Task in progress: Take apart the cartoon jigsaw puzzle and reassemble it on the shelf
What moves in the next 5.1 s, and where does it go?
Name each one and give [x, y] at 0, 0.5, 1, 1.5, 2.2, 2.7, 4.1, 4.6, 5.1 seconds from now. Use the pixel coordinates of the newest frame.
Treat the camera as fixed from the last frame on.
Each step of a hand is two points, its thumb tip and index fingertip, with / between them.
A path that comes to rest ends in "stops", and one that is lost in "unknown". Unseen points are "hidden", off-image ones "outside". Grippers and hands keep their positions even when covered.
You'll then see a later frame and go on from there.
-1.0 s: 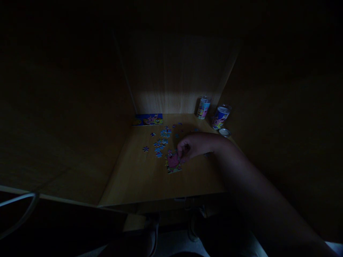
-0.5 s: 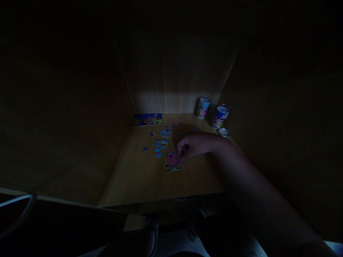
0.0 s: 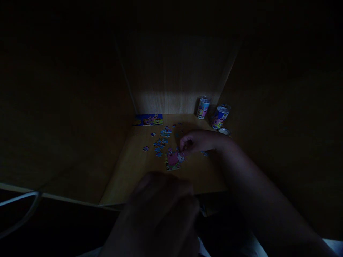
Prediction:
pink and green jigsaw piece: hidden hidden hidden hidden [181, 129] [179, 135] [184, 162] stops
right hand: [182, 158]/[182, 155] [184, 164]/[186, 157] [181, 138]/[182, 138] [187, 130]/[183, 131] [181, 132]/[181, 132] [179, 137]/[180, 134] [184, 166]/[184, 162] [182, 158]/[184, 157] [183, 128]/[187, 134]

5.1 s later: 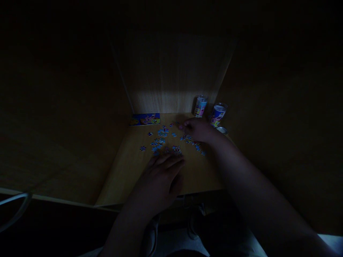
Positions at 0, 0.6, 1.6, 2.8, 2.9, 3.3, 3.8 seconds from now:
left hand: [179, 177]/[187, 164] [180, 178]/[187, 165] [181, 179]/[188, 168] [176, 173]/[183, 170] [176, 173]/[183, 171] [178, 177]/[185, 177] [178, 180]/[186, 177]
right hand: [180, 127]/[184, 133] [194, 117]/[197, 121] [188, 133]/[184, 134] [189, 129]/[186, 130] [189, 129]/[185, 129] [187, 127]/[184, 128] [165, 141]/[163, 139]

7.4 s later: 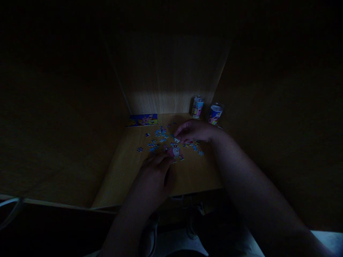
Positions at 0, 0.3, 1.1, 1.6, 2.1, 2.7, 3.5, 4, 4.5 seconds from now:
pale blue patterned jigsaw piece: [176, 140] [175, 147] [177, 158] [177, 158] hidden hidden hidden hidden hidden
left hand: [169, 170]/[177, 162] [169, 170]/[178, 162] [170, 170]/[178, 162] [170, 171]/[179, 162] [176, 177]/[185, 163] [178, 177]/[184, 161] [178, 178]/[184, 161] [177, 180]/[186, 165] [177, 178]/[186, 170]
right hand: [178, 141]/[175, 138] [180, 150]/[177, 147] [181, 160]/[177, 159] [181, 158]/[177, 158] [175, 142]/[177, 144] [175, 146]/[177, 148] [175, 145]/[176, 147] [182, 125]/[183, 127] [182, 124]/[184, 126]

